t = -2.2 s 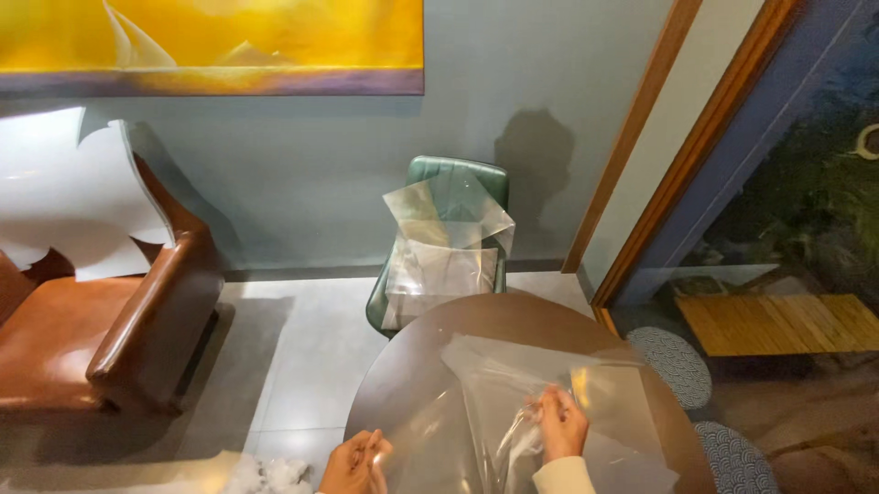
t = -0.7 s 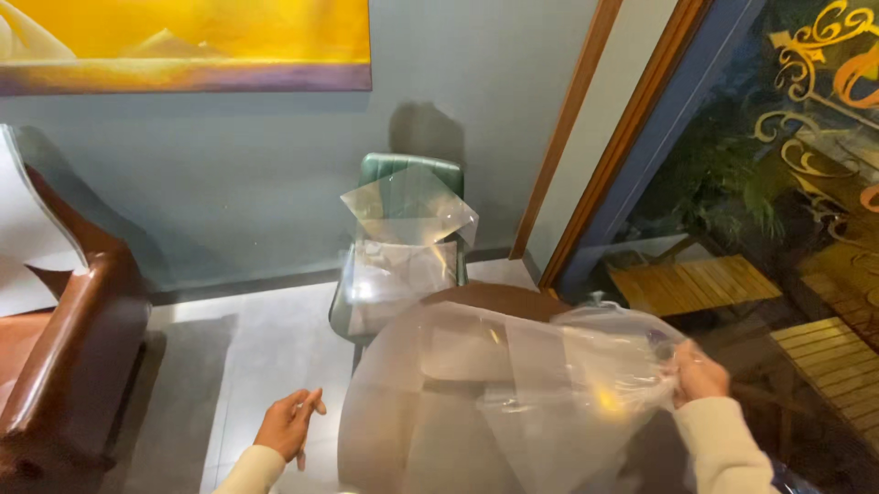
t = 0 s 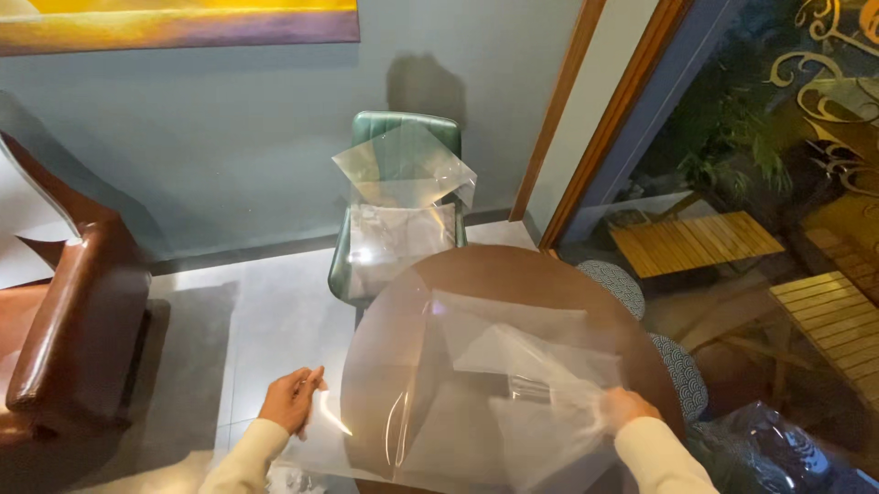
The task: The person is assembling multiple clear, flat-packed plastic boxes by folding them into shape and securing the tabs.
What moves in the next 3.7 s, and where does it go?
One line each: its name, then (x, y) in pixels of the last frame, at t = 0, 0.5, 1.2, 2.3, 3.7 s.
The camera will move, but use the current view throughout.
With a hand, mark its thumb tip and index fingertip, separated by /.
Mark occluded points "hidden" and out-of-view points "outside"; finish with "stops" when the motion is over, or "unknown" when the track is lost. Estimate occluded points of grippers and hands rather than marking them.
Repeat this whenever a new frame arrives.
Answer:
clear flat-packed plastic box: (439, 395) (443, 393) (442, 395) (463, 384) (473, 401)
thin translucent protective film: (547, 401) (580, 396) (621, 386) (698, 372) (591, 401)
left hand: (323, 370)/(325, 395) (321, 379)/(322, 407) (296, 388)/(299, 413) (299, 369)/(305, 393) (485, 406)/(487, 363)
right hand: (592, 409)/(606, 408) (651, 390)/(652, 383) (711, 362)/(732, 388) (776, 338)/(764, 335) (612, 379)/(619, 368)

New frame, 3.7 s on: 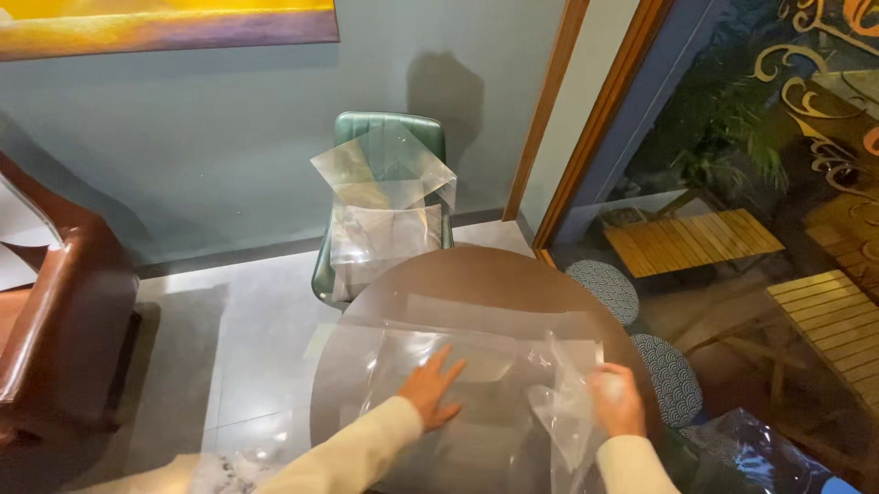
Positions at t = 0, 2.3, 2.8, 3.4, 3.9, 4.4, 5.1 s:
clear flat-packed plastic box: (446, 405) (455, 414) (461, 409) (452, 420) (450, 415) (447, 419) (446, 422)
thin translucent protective film: (570, 405) hidden hidden outside outside outside outside
left hand: (458, 410)/(462, 366) (529, 411)/(511, 350) (590, 442)/(612, 410) outside outside outside outside

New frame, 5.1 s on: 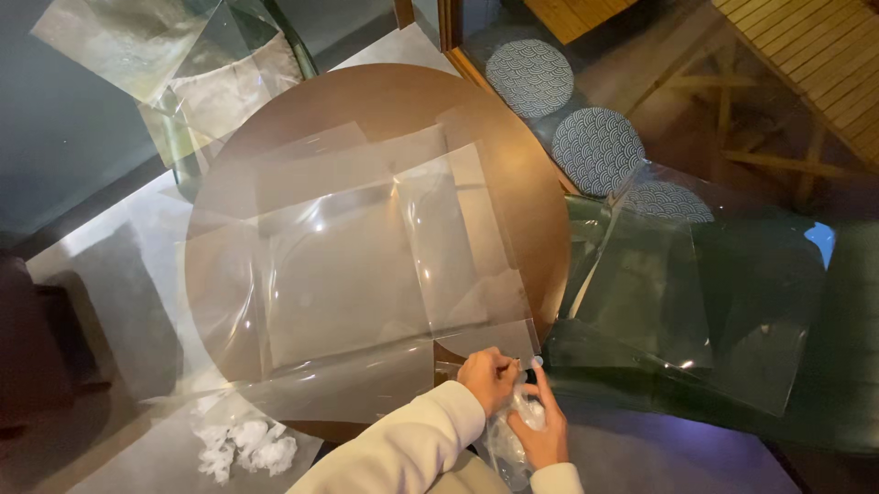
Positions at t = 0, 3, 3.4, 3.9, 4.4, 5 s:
clear flat-packed plastic box: (354, 284) (339, 262) stops
thin translucent protective film: (514, 432) (393, 297) (350, 284) (143, 425) outside outside
left hand: (515, 362)/(500, 383) (385, 310)/(383, 321) (331, 269)/(338, 280) outside outside outside
right hand: (513, 414)/(536, 362) (433, 139)/(432, 137) (412, 166)/(381, 151) (150, 394)/(216, 359) outside outside

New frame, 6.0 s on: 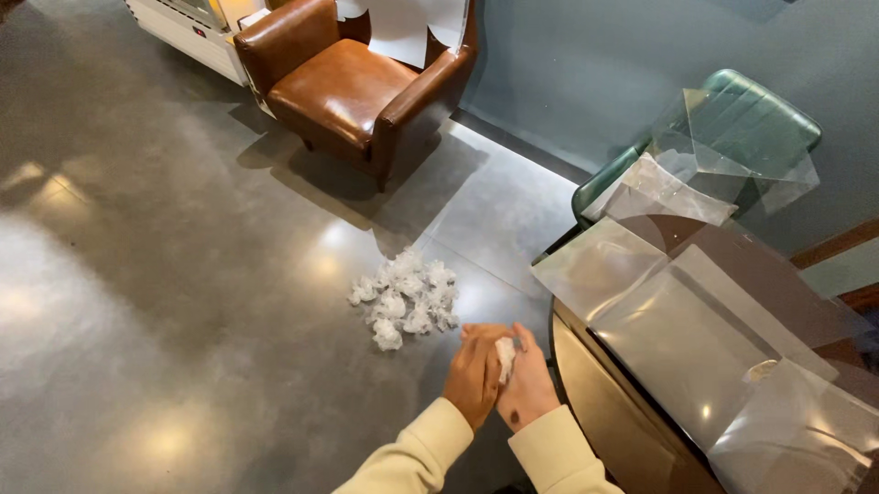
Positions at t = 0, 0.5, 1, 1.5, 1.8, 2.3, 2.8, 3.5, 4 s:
clear flat-packed plastic box: (687, 350) (687, 350) (687, 350) (687, 350) (698, 343) (702, 341) (696, 339) (708, 339) (721, 338)
thin translucent protective film: (504, 357) (486, 377) hidden hidden hidden hidden hidden hidden hidden
left hand: (491, 348)/(510, 336) (443, 322)/(434, 299) (482, 361)/(487, 359) (660, 369)/(672, 359) (719, 380)/(755, 356) (677, 401)/(665, 391) (761, 420)/(756, 430) (765, 443)/(768, 453) (770, 442)/(772, 452)
right hand: (513, 324)/(469, 324) (529, 374)/(513, 390) (553, 440)/(536, 442) outside outside (827, 469)/(834, 471) (773, 435)/(785, 433) (752, 454)/(735, 452) (767, 448)/(746, 452)

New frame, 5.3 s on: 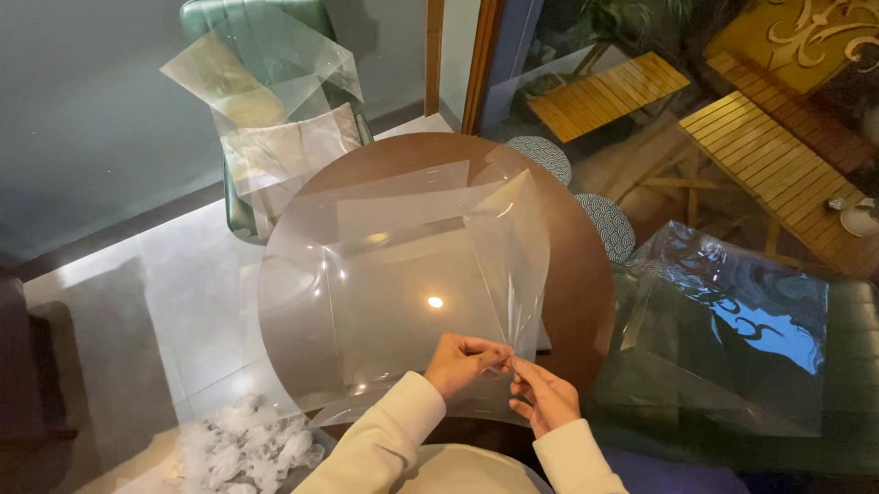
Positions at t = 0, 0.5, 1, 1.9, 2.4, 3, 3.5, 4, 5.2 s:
clear flat-packed plastic box: (409, 295) (413, 293) (412, 294) (441, 288) (427, 286) (417, 289) (411, 287) stops
left hand: (506, 352)/(512, 353) (506, 359)/(510, 359) (231, 430)/(223, 390) (417, 360)/(418, 357) (400, 352)/(406, 359) (390, 356)/(395, 358) stops
right hand: (514, 359)/(511, 365) (533, 370)/(518, 374) (452, 400)/(449, 349) (417, 365)/(406, 363) (414, 354)/(405, 351) stops

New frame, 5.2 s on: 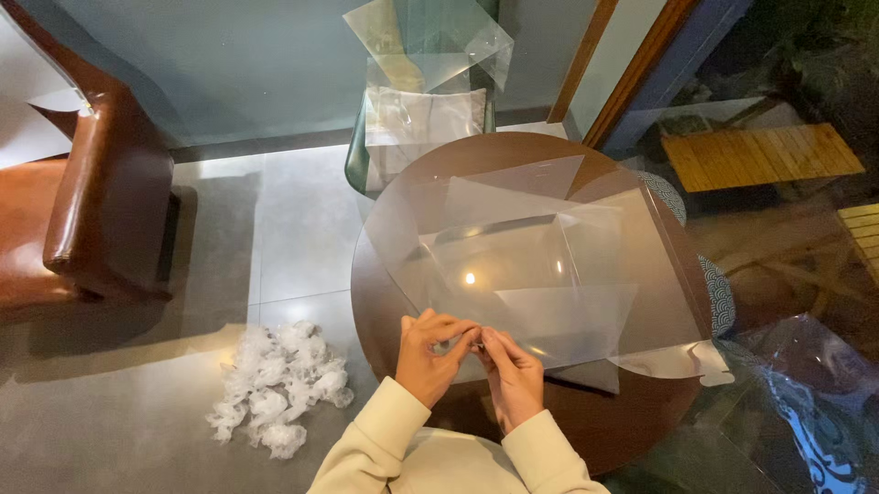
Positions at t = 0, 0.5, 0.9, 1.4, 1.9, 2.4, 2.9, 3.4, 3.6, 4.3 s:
clear flat-packed plastic box: (515, 274) (521, 275) (523, 271) (521, 273) (522, 272) (530, 271) (538, 270) (548, 266) (550, 264) (558, 258)
left hand: (474, 329)/(482, 338) (478, 326)/(482, 333) (479, 312)/(482, 315) (480, 296)/(483, 300) (482, 297)/(487, 306) (495, 297)/(497, 307) (500, 301)/(505, 305) (498, 285)/(502, 288) (498, 281)/(503, 283) (514, 263)/(521, 269)
right hand: (487, 337)/(479, 331) (483, 340)/(491, 327) (496, 330)/(486, 328) (492, 355)/(485, 356) (503, 339)/(496, 340) (474, 353)/(484, 345) (482, 353)/(500, 368) (484, 364)/(505, 369) (493, 365)/(509, 374) (490, 364)/(497, 376)

